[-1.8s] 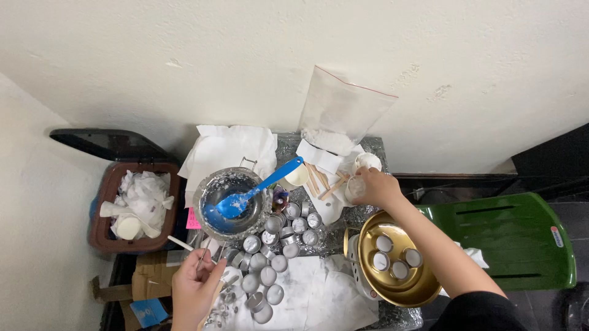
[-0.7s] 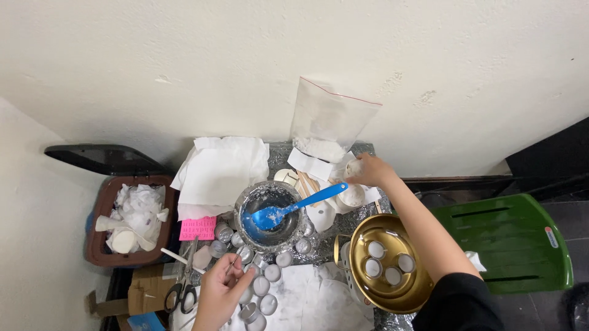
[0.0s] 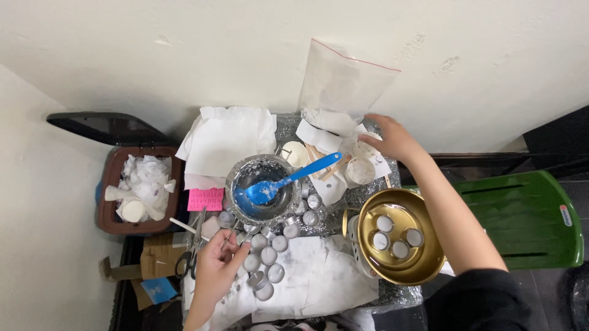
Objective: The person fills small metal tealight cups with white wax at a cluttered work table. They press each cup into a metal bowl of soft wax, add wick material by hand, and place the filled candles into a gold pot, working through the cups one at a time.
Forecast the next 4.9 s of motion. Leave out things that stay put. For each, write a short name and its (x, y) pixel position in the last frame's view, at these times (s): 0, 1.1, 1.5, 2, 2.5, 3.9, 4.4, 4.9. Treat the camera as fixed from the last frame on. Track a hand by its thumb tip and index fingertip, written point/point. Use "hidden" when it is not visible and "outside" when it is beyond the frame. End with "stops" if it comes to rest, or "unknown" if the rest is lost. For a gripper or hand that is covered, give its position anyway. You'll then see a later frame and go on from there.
metal wax-melting bowl with wire handle: (263, 188) (228, 214) (233, 209) (234, 207) (232, 207) (229, 206) stops
blue silicone spatula: (289, 179) (254, 202) (257, 195) (259, 193) (257, 193) stops
small metal tealight cup: hidden (305, 209) (359, 196) (374, 170) (370, 163) (377, 163) (386, 154) (376, 158)
left hand: (248, 247)/(238, 246) (218, 278)/(209, 277) (221, 269)/(212, 267) stops
right hand: (359, 143)/(365, 118) (303, 220)/(309, 196) (357, 210)/(362, 181) (376, 175)/(371, 159) (365, 171)/(369, 158) (371, 173)/(378, 167) (372, 157)/(387, 140) (363, 168)/(364, 156)

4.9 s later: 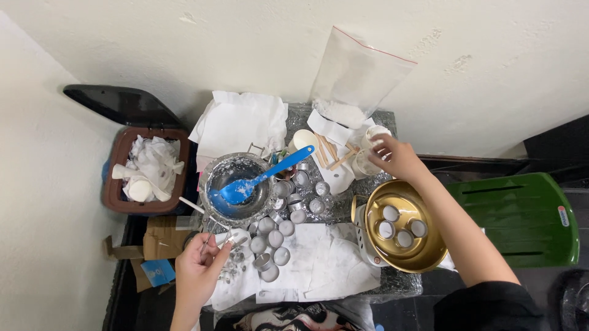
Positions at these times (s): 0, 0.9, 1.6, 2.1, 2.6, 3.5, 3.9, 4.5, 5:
blue silicone spatula: (263, 177) (264, 177) (264, 179) (264, 179) (265, 178) (261, 174) (258, 170) (254, 166) (257, 165)
small metal tealight cup: (382, 152) (384, 148) (389, 152) (388, 150) (378, 151) (351, 165) (339, 172) stops
left hand: (228, 246)/(219, 245) (228, 247)/(219, 245) (229, 247)/(220, 246) (229, 247)/(220, 246) (230, 246)/(221, 245) (229, 243)/(219, 243) (226, 237)/(217, 237) (225, 233)/(216, 234) (227, 232)/(218, 232)
right hand: (369, 161)/(370, 150) (386, 145)/(374, 142) (388, 146)/(379, 148) (387, 148)/(377, 145) (372, 157)/(361, 145) (337, 152)/(328, 145) (366, 171)/(361, 168) (366, 169)/(353, 150) (368, 184)/(371, 176)

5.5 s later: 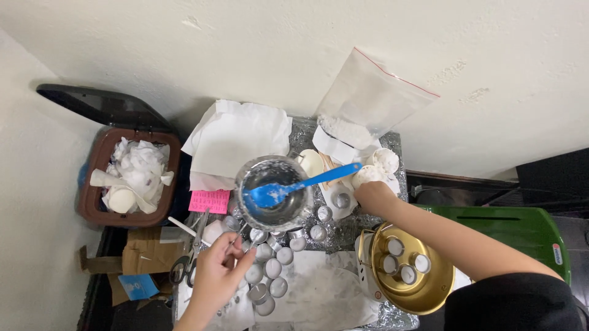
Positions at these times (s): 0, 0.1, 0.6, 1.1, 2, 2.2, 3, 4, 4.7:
metal wax-melting bowl with wire handle: (273, 193) (286, 193) (281, 191) (276, 196) (267, 196) (269, 197) (267, 197) (261, 196) (223, 228)
blue silicone spatula: (302, 185) (315, 187) (311, 185) (304, 189) (296, 187) (298, 189) (296, 188) (290, 187) (254, 209)
left hand: (254, 253)/(241, 249) (264, 252)/(251, 249) (258, 253)/(245, 251) (253, 258)/(240, 255) (247, 259)/(233, 257) (248, 260)/(233, 259) (246, 259)/(232, 257) (241, 261)/(228, 258) (214, 308)/(201, 311)
right hand: (363, 208)/(364, 202) (365, 214)/(364, 204) (372, 180)/(367, 170) (354, 199)/(353, 194) (344, 191)/(346, 187) (369, 171)/(371, 167) (372, 210)/(364, 205) (385, 167)/(379, 169) (394, 261)/(402, 239)

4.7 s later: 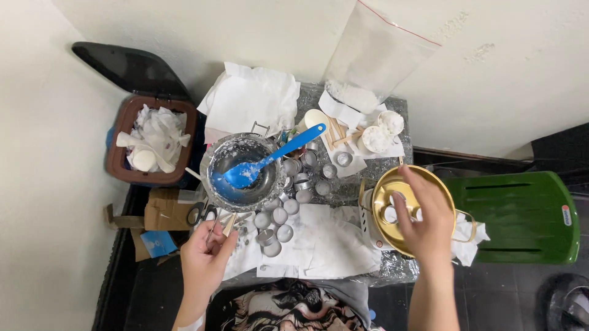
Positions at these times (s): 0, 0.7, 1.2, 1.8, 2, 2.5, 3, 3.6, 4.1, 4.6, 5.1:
metal wax-melting bowl with wire handle: (244, 172) (330, 278) (336, 257) stops
blue silicone spatula: (271, 158) (357, 285) (359, 277) (366, 277) (365, 275) stops
left hand: (234, 235)/(224, 235) (291, 320)/(282, 313) (299, 291)/(288, 270) (326, 192)/(324, 191) (326, 186)/(324, 186) (332, 174)/(332, 173) (383, 145)/(382, 144) (332, 204)/(334, 196) (328, 199)/(326, 200) (342, 214)/(343, 208) (346, 207)/(345, 208)
right hand: (394, 192)/(400, 170) (390, 293)/(381, 279) (384, 290)/(378, 281) (391, 304)/(390, 280) (395, 309)/(391, 279) outside/(439, 284) (468, 317)/(443, 291) (468, 312)/(438, 290) (466, 317)/(437, 295) (462, 312)/(436, 293) (448, 285)/(429, 269)

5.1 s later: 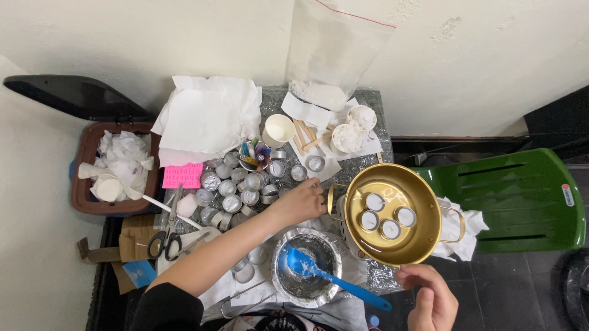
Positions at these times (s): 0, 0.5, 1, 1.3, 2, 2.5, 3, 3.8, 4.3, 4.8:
left hand: (316, 207)/(315, 208) (316, 207)/(317, 206) (322, 161)/(322, 155) (337, 132)/(342, 134) (320, 172)/(319, 171) (335, 137)/(337, 135) (306, 177)/(308, 171) (308, 160)/(308, 155) (338, 136)/(336, 132) (262, 226)/(259, 214)
right hand: (428, 285)/(409, 267) (428, 282)/(408, 265) (422, 259)/(408, 248) (415, 240)/(405, 232) (422, 255)/(410, 243) (426, 258)/(414, 247) (412, 265)/(402, 255) (413, 270)/(403, 259) (416, 280)/(402, 272) (383, 293)/(386, 290)

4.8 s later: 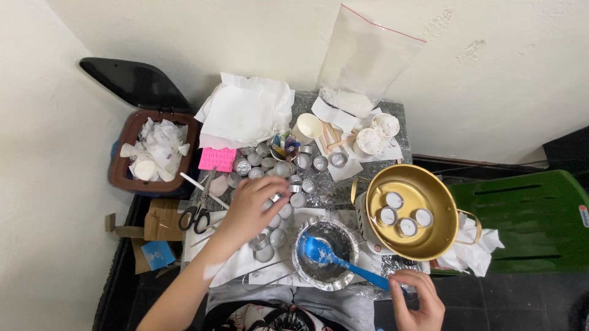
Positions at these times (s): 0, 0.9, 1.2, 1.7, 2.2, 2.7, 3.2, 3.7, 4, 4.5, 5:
blue silicone spatula: (344, 264) (366, 270) (358, 271) (354, 260) (354, 247) stops
left hand: (288, 203)/(286, 193) (277, 305)/(276, 272) (280, 304)/(280, 272) (296, 290)/(287, 257) (297, 269)/(291, 249) (303, 280)/(295, 259) (305, 294)/(298, 269) (298, 300)/(293, 269) (304, 299)/(297, 265) (306, 299)/(298, 273) (310, 298)/(303, 286)
right hand: (391, 280)/(393, 277) (389, 288)/(390, 279) (381, 295)/(382, 287) (380, 280)/(392, 264) (330, 277)/(359, 251) (347, 276)/(360, 257) (355, 290)/(355, 281) (339, 277)/(341, 270) (363, 294)/(369, 273) (335, 297)/(349, 274) (322, 304)/(342, 273)

